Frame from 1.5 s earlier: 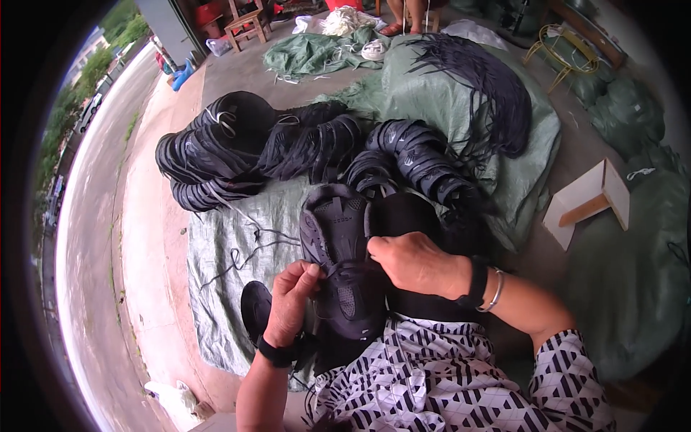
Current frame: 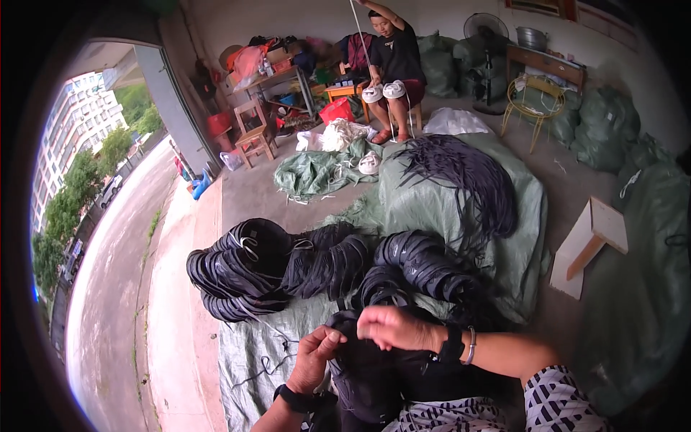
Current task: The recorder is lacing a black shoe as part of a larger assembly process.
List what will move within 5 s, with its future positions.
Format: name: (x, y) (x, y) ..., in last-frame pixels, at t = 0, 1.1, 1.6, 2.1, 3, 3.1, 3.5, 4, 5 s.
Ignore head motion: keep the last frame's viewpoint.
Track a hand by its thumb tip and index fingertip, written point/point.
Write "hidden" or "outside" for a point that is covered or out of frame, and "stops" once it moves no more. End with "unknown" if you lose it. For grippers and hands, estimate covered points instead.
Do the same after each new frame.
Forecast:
black shoelace: (356, 351) (350, 361) (365, 363) (363, 360) (357, 362) (358, 363) (356, 364) (344, 361) (365, 361)
left hand: (336, 333)/(341, 341) (211, 353)/(222, 356) (357, 373)/(349, 368) (350, 373)/(339, 366) (338, 371)/(324, 370) (342, 374)/(331, 374) (300, 354)/(301, 354) (197, 344)/(200, 339) (350, 367)/(344, 361)
right hand: (361, 333)/(365, 339) (543, 208)/(539, 214) (392, 330)/(395, 339) (382, 353)/(388, 347) (392, 365)/(393, 367) (388, 370)/(389, 372) (406, 358)/(402, 353) (386, 336)/(383, 333) (392, 344)/(389, 340)

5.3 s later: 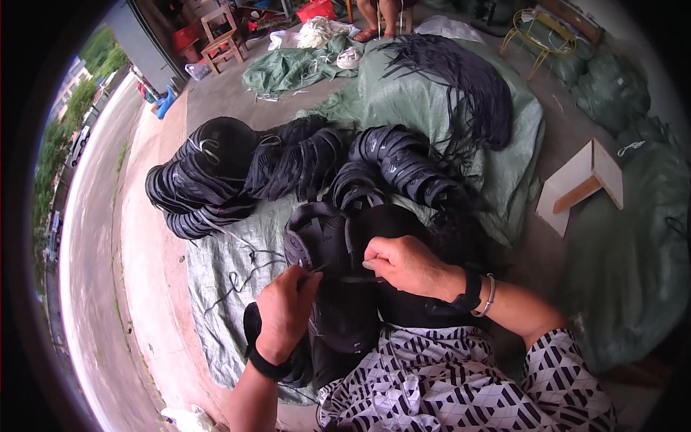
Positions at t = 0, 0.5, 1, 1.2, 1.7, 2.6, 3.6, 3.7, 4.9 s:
left hand: (315, 277)/(305, 277) (276, 282)/(284, 278) (303, 280)/(306, 292) (307, 276)/(304, 288) (302, 273)/(301, 254) (318, 271)/(313, 269) (306, 267)/(303, 270) (307, 267)/(304, 269) (327, 266)/(328, 252)
right hand: (368, 265)/(375, 264) (361, 269)/(369, 265) (365, 264)/(367, 266) (366, 265)/(368, 266) (365, 261)/(355, 254) (365, 263)/(358, 261) (353, 231)/(342, 230) (353, 231)/(342, 230) (355, 224)/(347, 222)

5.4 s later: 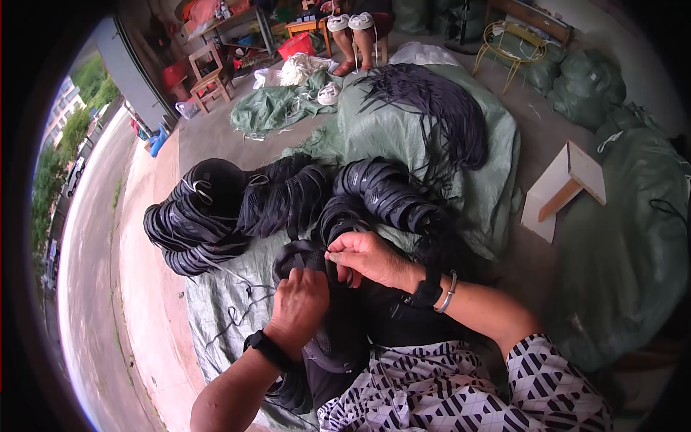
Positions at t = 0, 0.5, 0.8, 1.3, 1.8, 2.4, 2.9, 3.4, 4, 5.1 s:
black shoe upper: (335, 309) (336, 306) (312, 295) (320, 308) (321, 309) (323, 309) (323, 310) (322, 308) (316, 305) (316, 305)
black shoelace: (336, 297) (337, 291) (320, 300) (312, 301) (314, 304) (316, 306) (319, 302) (318, 304) (317, 298) (314, 299)
left hand: (315, 292)/(316, 288) (329, 300)/(330, 294) (370, 346)/(381, 328) (300, 294)/(290, 294) (300, 296)/(295, 297) (300, 299)/(297, 298) (311, 300)/(303, 298) (302, 300)/(293, 295) (283, 330)/(277, 333) (239, 322)/(239, 305)
right hand: (332, 254)/(330, 257) (319, 268)/(321, 268) (323, 273)/(323, 271) (327, 285)/(327, 283) (322, 286)/(322, 286) (318, 286)/(321, 285) (317, 277)/(320, 284) (336, 304)/(350, 297) (359, 304)/(372, 307) (427, 206)/(422, 215)

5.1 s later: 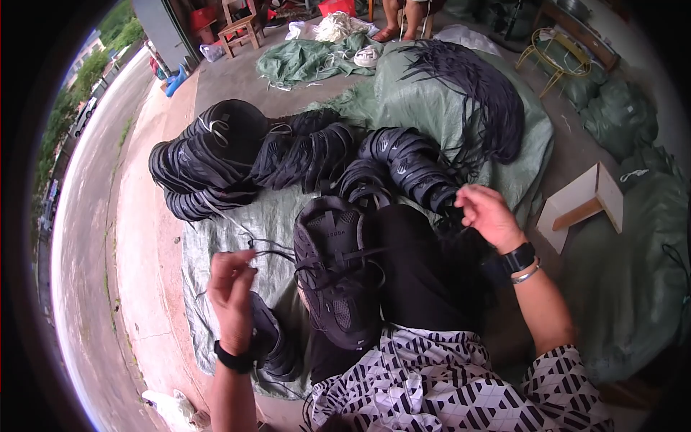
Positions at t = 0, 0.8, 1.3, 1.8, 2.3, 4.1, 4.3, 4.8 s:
left hand: (247, 281)/(249, 262) (306, 256)/(302, 258) (309, 278)/(301, 280) (301, 271)/(299, 274) (272, 248)/(276, 245) (301, 277)/(306, 275) (308, 275)/(312, 284) (309, 266)/(312, 284)
right hand: (472, 188)/(464, 196) (417, 213)/(414, 210) (396, 264)/(390, 260) (387, 270)/(393, 263) (381, 238)/(380, 234) (378, 252)/(382, 252) stops

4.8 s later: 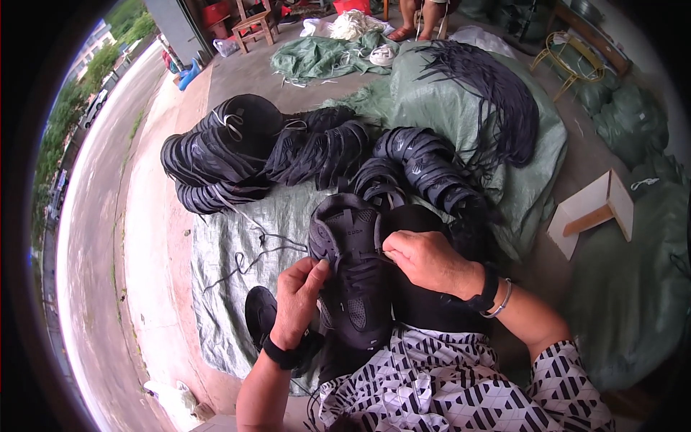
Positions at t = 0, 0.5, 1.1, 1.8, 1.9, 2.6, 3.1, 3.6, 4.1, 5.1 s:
black shoe upper: (351, 270) (354, 269) (353, 259) (354, 253) (355, 256) (348, 259) (349, 261) (353, 256) stops
black shoelace: (354, 267) (353, 266) (353, 252) (373, 236) (386, 189) (358, 240) (341, 256) (353, 248) (361, 221) (393, 188)
left hand: (325, 263)/(327, 281) (327, 255)/(326, 241) (323, 249)/(338, 242) (364, 274)/(358, 264) (367, 271)/(357, 264) (315, 251)/(318, 235) (320, 252)/(313, 240) (343, 263)/(333, 249) (326, 258)/(320, 251) (263, 198)/(276, 206)
right hand: (391, 253)/(394, 251) (388, 247)/(388, 245) (380, 246)/(383, 241) (377, 213)/(387, 218) (377, 123)/(378, 141) (419, 169)/(423, 168) (339, 232)/(341, 229) (375, 202)/(380, 226) (424, 171)/(423, 186) (623, 41)/(606, 35)

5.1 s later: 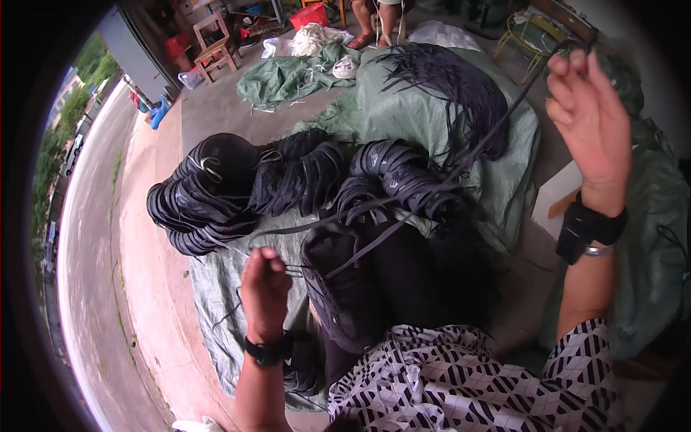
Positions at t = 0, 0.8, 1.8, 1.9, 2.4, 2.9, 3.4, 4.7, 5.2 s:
black shoelace: (362, 254) (341, 281) (341, 284) (340, 283) (337, 285) (337, 281) (331, 290) (332, 277) (337, 288)
left hand: (254, 252)/(267, 258) (245, 280)/(256, 281) (314, 282)/(316, 290) (315, 281)/(314, 290) (314, 287)/(317, 271) (315, 241)/(320, 259) (305, 253)/(316, 256) (196, 292)/(202, 279) (260, 279)/(269, 279)
right hand: (591, 54)/(571, 51) (379, 247)/(374, 236) (373, 259)/(370, 262) (372, 261)/(370, 262) (373, 262)/(374, 262) (356, 273)/(359, 265) (315, 264)/(325, 278) (385, 225)/(379, 222) (372, 261)/(376, 260)

